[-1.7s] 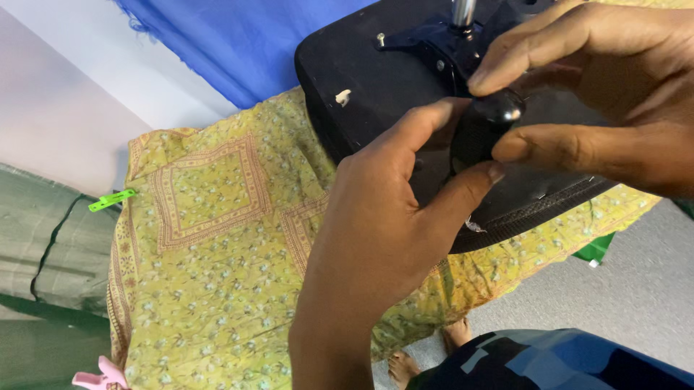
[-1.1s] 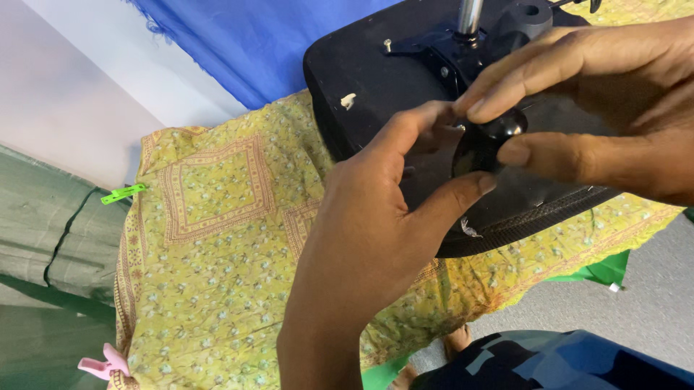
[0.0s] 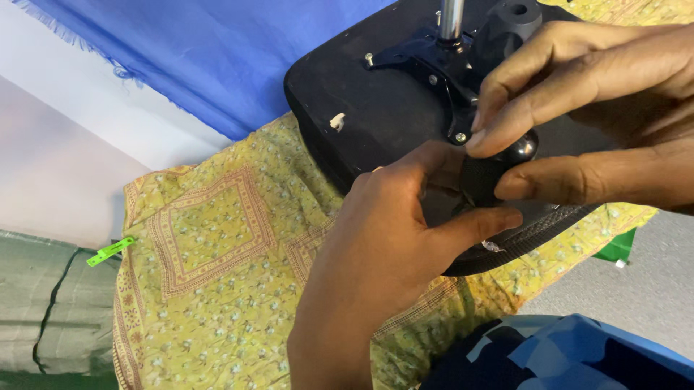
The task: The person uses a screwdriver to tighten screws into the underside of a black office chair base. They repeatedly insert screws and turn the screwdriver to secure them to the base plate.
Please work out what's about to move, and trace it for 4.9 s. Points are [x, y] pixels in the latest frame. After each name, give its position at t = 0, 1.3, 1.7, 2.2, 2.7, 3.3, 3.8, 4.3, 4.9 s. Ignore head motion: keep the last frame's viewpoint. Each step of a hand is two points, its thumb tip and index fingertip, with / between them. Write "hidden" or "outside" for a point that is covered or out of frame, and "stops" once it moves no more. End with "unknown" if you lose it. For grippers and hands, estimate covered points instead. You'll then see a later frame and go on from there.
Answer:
black-handled screwdriver: [490, 173] [488, 171] [491, 168] [479, 165] [471, 163] [471, 166] stops
left hand: [523, 219]/[487, 179] [501, 223]/[486, 179] [509, 226]/[477, 178] [503, 211]/[461, 177] [464, 209]/[450, 145] [487, 216]/[463, 162] [497, 220]/[466, 177] [489, 213]/[455, 169] [477, 214]/[456, 176]
right hand: [510, 184]/[483, 147] [523, 170]/[486, 142] [515, 155]/[476, 96] [498, 165]/[470, 129] [505, 148]/[474, 119] [497, 155]/[473, 134] [500, 159]/[498, 139] [486, 172]/[467, 133] [493, 183]/[458, 140]

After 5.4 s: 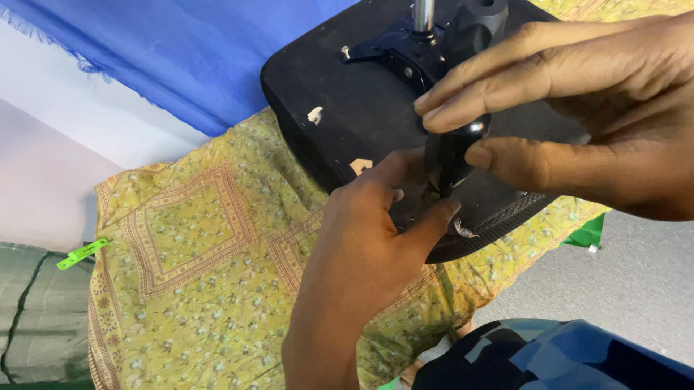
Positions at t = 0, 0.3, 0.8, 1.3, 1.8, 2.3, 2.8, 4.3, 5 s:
left hand: [460, 203]/[442, 159] [464, 201]/[437, 169] [464, 206]/[446, 173] [469, 198]/[450, 163] [473, 201]/[444, 165] [461, 199]/[438, 165] [454, 208]/[428, 167] [454, 195]/[440, 165] [447, 200]/[435, 164]
right hand: [475, 153]/[448, 135] [461, 173]/[439, 140] [475, 160]/[441, 132] [479, 151]/[452, 124] [471, 148]/[454, 119] [472, 148]/[455, 118] [484, 134]/[458, 98] [472, 147]/[457, 113] [478, 143]/[464, 107]

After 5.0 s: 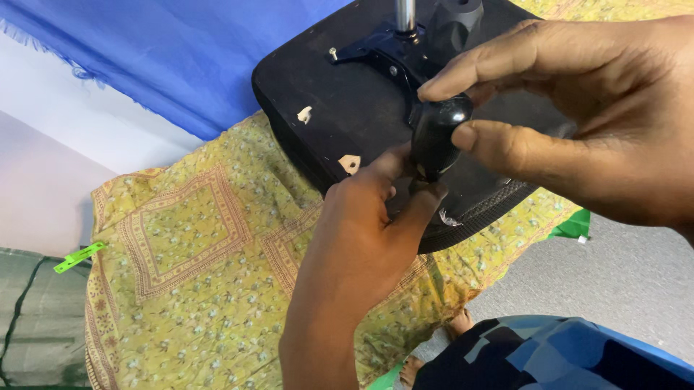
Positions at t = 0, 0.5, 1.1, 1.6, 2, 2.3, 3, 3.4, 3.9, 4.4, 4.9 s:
left hand: [436, 194]/[424, 161] [435, 193]/[421, 167] [439, 190]/[428, 162] [439, 194]/[428, 171] [440, 194]/[418, 178] [436, 189]/[427, 162] [445, 191]/[429, 170] [436, 190]/[427, 169] [433, 189]/[421, 166] [435, 195]/[415, 181] [431, 190]/[421, 173]
right hand: [461, 137]/[446, 104] [460, 134]/[444, 111] [453, 139]/[439, 98] [445, 138]/[439, 100] [442, 154]/[427, 109] [450, 143]/[428, 98] [445, 159]/[427, 118] [452, 143]/[428, 90] [451, 134]/[427, 102] [443, 159]/[424, 113] [438, 161]/[412, 105]

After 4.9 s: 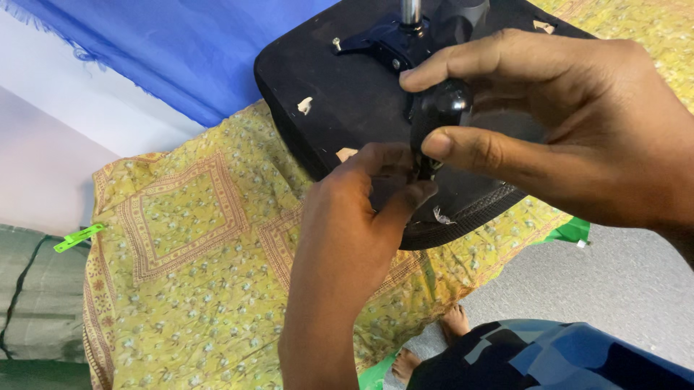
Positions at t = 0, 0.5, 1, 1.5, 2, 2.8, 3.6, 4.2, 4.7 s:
black-handled screwdriver: [433, 130] [459, 110] [501, 139] [499, 147] [497, 153] [517, 126] [490, 142] [475, 150] [525, 149]
left hand: [431, 181]/[422, 164] [410, 174]/[396, 158] [357, 189]/[333, 178] [355, 194]/[335, 199] [355, 198]/[340, 208] [361, 199]/[343, 212] [430, 198]/[445, 165] [431, 200]/[434, 194] [412, 221]/[409, 193]
right hand: [440, 149]/[416, 91] [477, 82]/[460, 29] [507, 82]/[455, 59] [496, 141]/[470, 142] [474, 156]/[471, 163] [457, 115]/[471, 143] [580, 30]/[525, 99] [562, 59]/[497, 113] [565, 15]/[546, 112]

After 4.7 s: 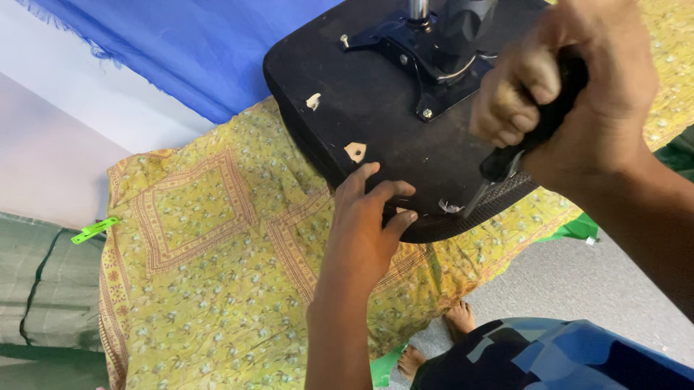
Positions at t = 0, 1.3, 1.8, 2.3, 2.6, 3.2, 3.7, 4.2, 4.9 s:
black-handled screwdriver: [523, 141] hidden [445, 182] [503, 166] [492, 159] [494, 140] [486, 143] [477, 146] [458, 138]
left hand: [415, 215]/[411, 188] [410, 210]/[380, 191] [406, 214]/[380, 192] [398, 216]/[384, 202] [403, 217]/[397, 205] [404, 217]/[397, 204] [403, 217]/[396, 206] [406, 218]/[398, 205] [423, 205]/[422, 194]
right hand: [559, 7]/[544, 104] [413, 211]/[420, 210] [411, 212]/[432, 209] [461, 53]/[496, 125] [536, 14]/[535, 111] [620, 0]/[564, 101] [589, 9]/[544, 109] outside/[545, 114] [464, 28]/[464, 140]

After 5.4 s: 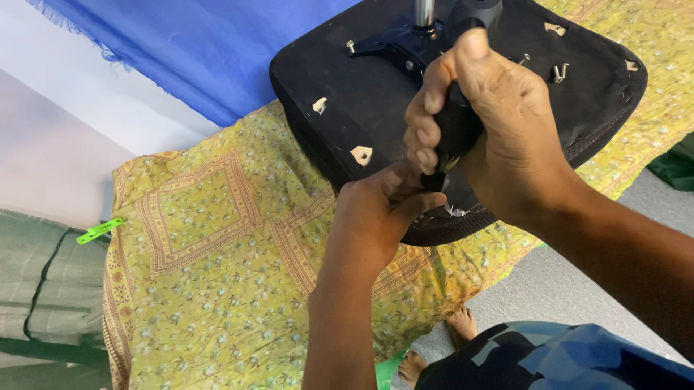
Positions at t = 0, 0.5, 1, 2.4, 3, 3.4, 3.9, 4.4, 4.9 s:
black-handled screwdriver: [453, 139] [454, 135] [461, 138] [441, 136] [448, 132] [441, 132] [439, 128] [451, 126] [444, 126]
left hand: [444, 195]/[430, 184] [440, 198]/[435, 184] [442, 196]/[434, 190] [447, 173]/[425, 152] [446, 180]/[426, 155] [441, 178]/[431, 138] [442, 171]/[420, 145] [456, 167]/[435, 136] [447, 161]/[427, 128]
right hand: [472, 30]/[441, 103] [483, 28]/[448, 95] [470, 84]/[464, 90] [439, 145]/[435, 74] [457, 141]/[456, 83] [452, 124]/[449, 76] [449, 137]/[441, 79] [450, 141]/[447, 89] [450, 141]/[441, 90]

